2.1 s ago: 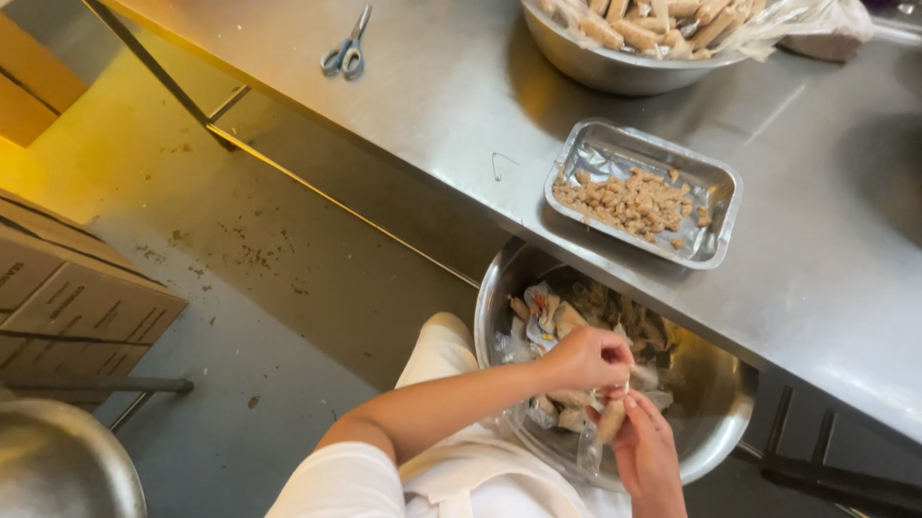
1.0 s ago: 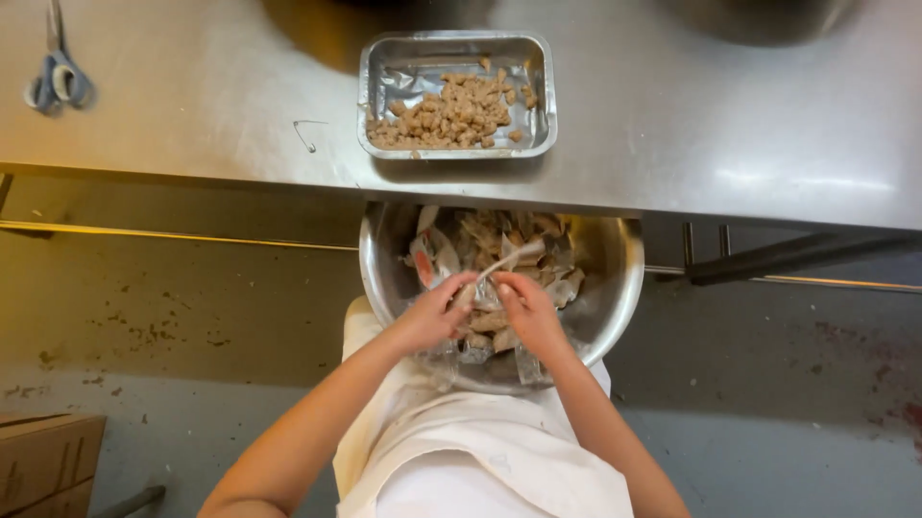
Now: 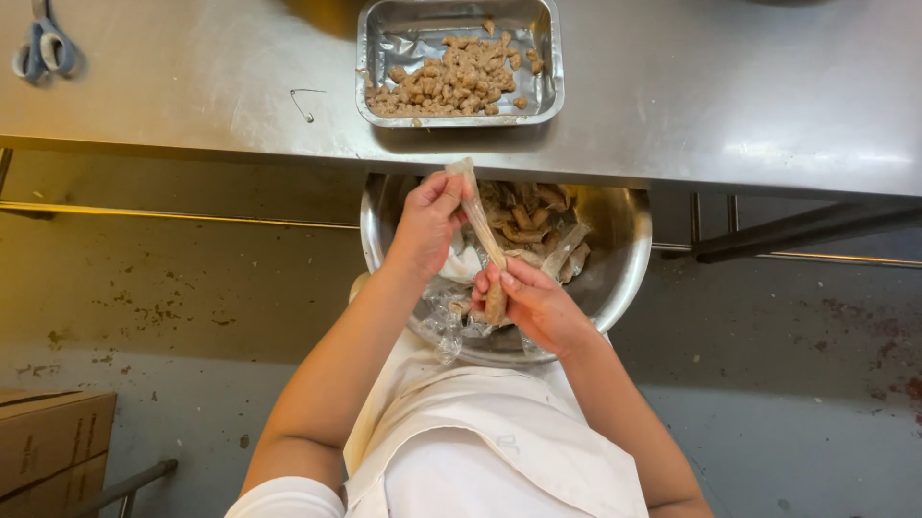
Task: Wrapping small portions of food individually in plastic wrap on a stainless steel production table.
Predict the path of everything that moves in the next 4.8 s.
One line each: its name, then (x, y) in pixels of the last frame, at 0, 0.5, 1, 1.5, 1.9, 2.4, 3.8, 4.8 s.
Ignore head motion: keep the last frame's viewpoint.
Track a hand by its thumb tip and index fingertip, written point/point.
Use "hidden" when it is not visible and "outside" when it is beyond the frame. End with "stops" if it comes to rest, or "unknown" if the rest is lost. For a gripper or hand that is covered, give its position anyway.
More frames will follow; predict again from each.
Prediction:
plastic-wrapped food roll: (496, 295) (496, 281) (606, 281) (518, 254) (497, 242) (502, 273) (500, 266) (493, 326)
left hand: (461, 176)/(467, 197) (486, 279)/(490, 268) (491, 110)/(486, 107) (438, 199)/(442, 161) (509, 266)/(514, 281) (483, 238)/(489, 236) (413, 167)/(425, 162) (485, 309)/(486, 306)
right hand: (501, 273)/(489, 281) (500, 269)/(496, 289) (614, 269)/(596, 284) (524, 254)/(518, 255) (526, 237)/(519, 241) (497, 271)/(496, 269) (531, 247)/(526, 248) (497, 309)/(505, 301)

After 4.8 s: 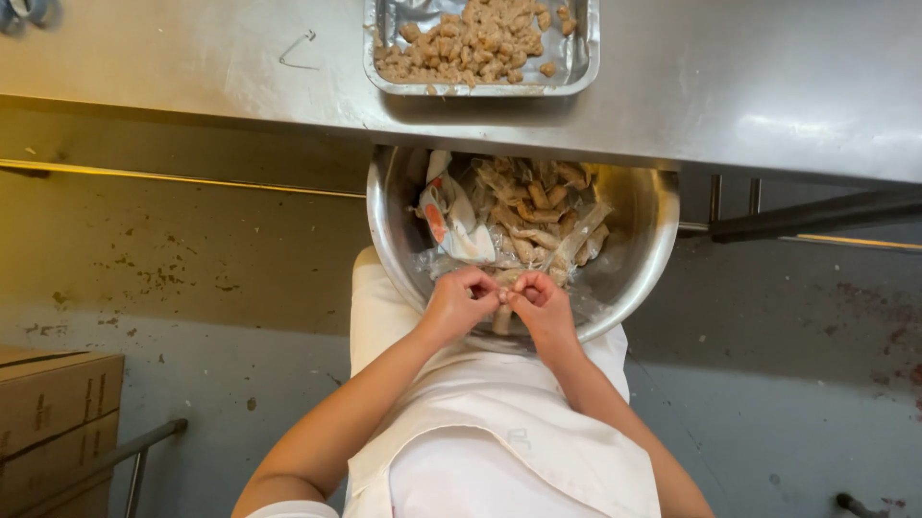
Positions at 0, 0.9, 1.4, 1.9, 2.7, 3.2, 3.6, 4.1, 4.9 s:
white patterned cloth: (451, 219) (451, 219) (482, 255) (457, 256) stops
plastic-wrapped food roll: (503, 311) (522, 299) (501, 273) outside hidden hidden hidden hidden hidden
plastic-wrapped food roll: hidden hidden hidden (558, 269) (539, 300) (529, 284) (626, 293) (508, 241) (512, 281)
left hand: (496, 293)/(497, 290) (498, 262)/(495, 257) (486, 232)/(488, 230) (476, 44)/outside (496, 182)/(503, 168) (521, 285)/(517, 279) (464, 88)/(456, 45) (505, 264)/(515, 267) (502, 275)/(502, 276)
right hand: (508, 293)/(516, 285) (520, 269)/(511, 267) (518, 266)/(506, 271) (570, 250)/(573, 244) (543, 269)/(531, 281) (533, 284)/(530, 293) (635, 275)/(614, 286) (532, 234)/(525, 234) (512, 274)/(509, 270)

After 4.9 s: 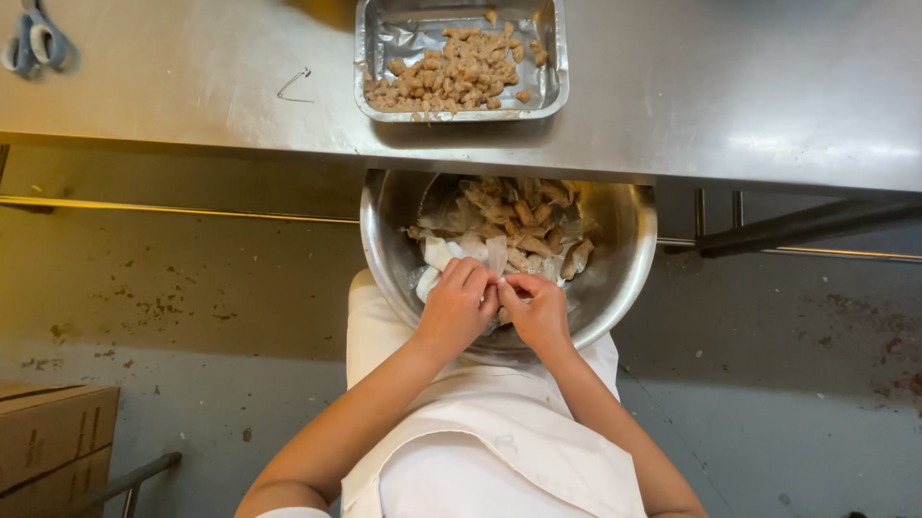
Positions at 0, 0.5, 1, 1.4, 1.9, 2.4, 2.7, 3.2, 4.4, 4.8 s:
white patterned cloth: (436, 263) (436, 263) (467, 270) (494, 300) (471, 272) (456, 264) stops
plastic-wrapped food roll: (500, 295) (491, 323) (505, 322) (503, 296) (483, 285) hidden hidden hidden hidden hidden
plastic-wrapped food roll: hidden hidden hidden hidden hidden (528, 238) (512, 267) (512, 290) (497, 272) (498, 271)
left hand: (490, 289)/(489, 290) (485, 314)/(487, 308) (476, 264)/(479, 253) (500, 286)/(500, 282) (477, 267)/(466, 237) (461, 148)/(451, 99) (523, 214)/(531, 221) (472, 224)/(469, 190) (316, 137)/(299, 108) (449, 232)/(460, 225)
right hand: (500, 289)/(498, 285) (493, 315)/(490, 307) (506, 301)/(493, 305) (498, 291)/(494, 297) (495, 265)/(481, 254) (536, 240)/(535, 240) (531, 234)/(521, 232) (513, 266)/(502, 280) (502, 274)/(495, 288) (517, 248)/(510, 246)

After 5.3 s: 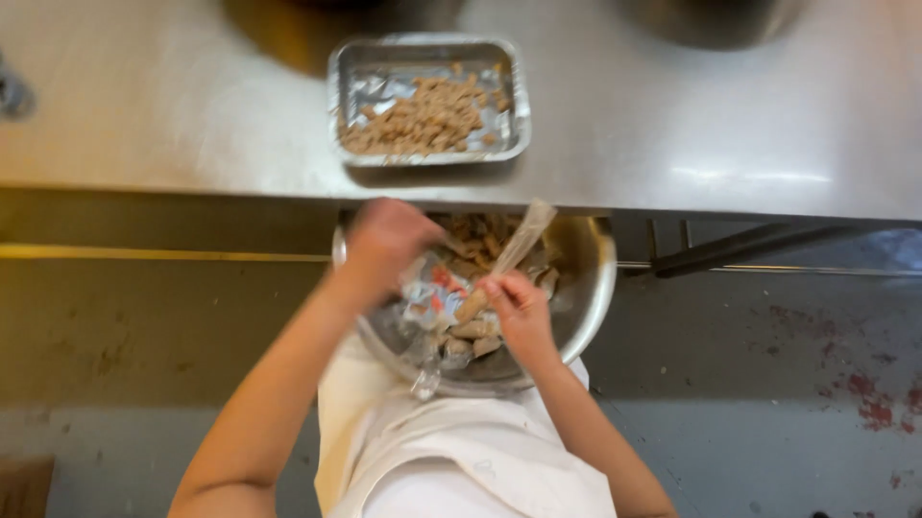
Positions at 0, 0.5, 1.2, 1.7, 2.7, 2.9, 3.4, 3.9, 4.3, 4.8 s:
white patterned cloth: (434, 295) (434, 295) (434, 295) (434, 295) (432, 282) (466, 329) (385, 277) stops
plastic-wrapped food roll: (474, 302) (487, 304) (469, 330) (470, 336) (502, 330) (479, 327) (454, 300) hidden hidden hidden
plastic-wrapped food roll: hidden hidden hidden hidden hidden hidden hidden (494, 244) (463, 306) (478, 320)
left hand: (407, 228)/(411, 233) (435, 266)/(426, 221) (473, 315)/(474, 303) (463, 327)/(460, 323) (465, 305)/(462, 299) (469, 310)/(467, 303) (449, 307)/(431, 262) (437, 239)/(428, 211) (459, 238)/(463, 235) (460, 288)/(466, 262)
right hand: (485, 281)/(478, 286) (480, 294)/(479, 306) (470, 322)/(470, 312) (475, 326)/(477, 317) (500, 308)/(491, 309) (476, 316)/(471, 315) (476, 284)/(459, 280) (493, 250)/(491, 248) (469, 270)/(456, 274) (473, 289)/(463, 301)

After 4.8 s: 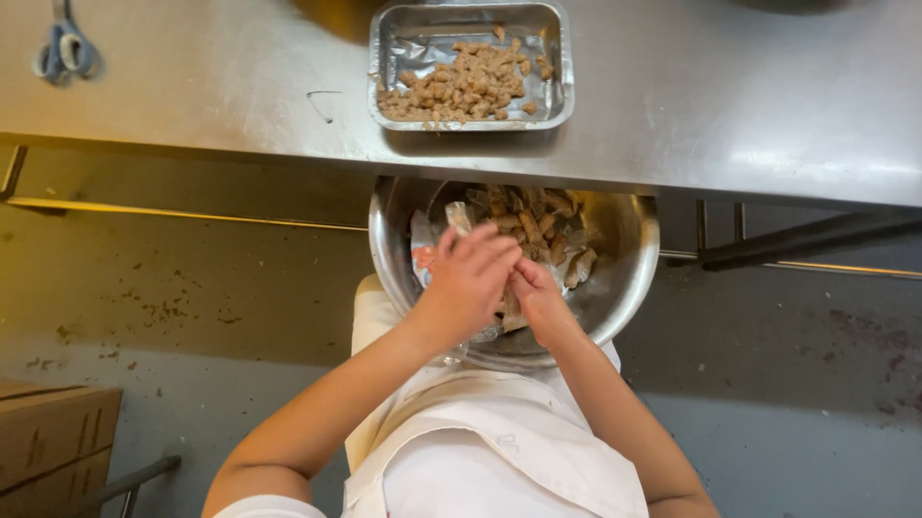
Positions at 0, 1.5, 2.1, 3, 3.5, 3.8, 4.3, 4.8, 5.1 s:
white patterned cloth: (424, 253) (424, 253) (424, 253) (446, 273) (440, 256) (491, 290) (444, 243) stops
plastic-wrapped food roll: (510, 295) (472, 279) (486, 286) (495, 315) (514, 301) (505, 298) (530, 263) hidden hidden
left hand: (493, 262)/(501, 235) (479, 246)/(486, 252) (481, 280)/(477, 278) (455, 267)/(452, 254) (461, 304)/(455, 293) (499, 284)/(492, 289) (531, 276)/(514, 213) outside outside
right hand: (506, 264)/(496, 276) (488, 258)/(486, 256) (490, 277)/(489, 265) (499, 288)/(487, 291) (524, 281)/(508, 284) (502, 295)/(496, 304) (550, 250)/(541, 240) (638, 109)/(657, 78) (619, 108)/(641, 82)

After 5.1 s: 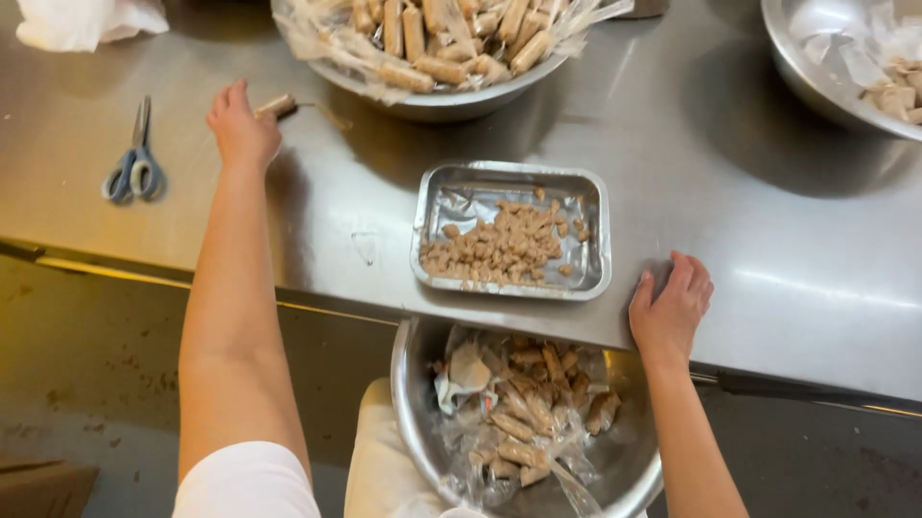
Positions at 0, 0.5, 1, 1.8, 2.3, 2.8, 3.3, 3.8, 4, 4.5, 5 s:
open safety pin: (363, 245) (363, 245) (363, 245) (363, 245) (363, 245) (355, 291) (357, 297) (359, 303) (351, 254) (333, 267) (333, 267)
plastic-wrapped food roll: (275, 108) (220, 57) hidden hidden hidden hidden hidden hidden hidden hidden hidden
plastic-wrapped food roll: hidden hidden hidden (555, 406) outside (570, 481) (546, 465) (551, 460) (565, 461) (542, 454) (532, 480)
left hand: (266, 114)/(242, 83) (206, 62)/(204, 64) (500, 442)/(503, 428) (546, 437)/(537, 398) (504, 381)/(512, 406) (375, 303)/(364, 272) (539, 471)/(558, 478) (367, 267)/(372, 260) (352, 254)/(341, 237) (553, 477)/(572, 465) (529, 480)/(533, 475)
right hand: (652, 277)/(674, 257) (645, 282)/(661, 266) (577, 377)/(567, 369) (562, 402)/(549, 407) (536, 491)/(533, 501) (565, 474)/(554, 475) (572, 434)/(565, 428) (564, 445)/(553, 449) (564, 456)/(546, 453) (566, 438)/(566, 448) (535, 462)/(533, 454)

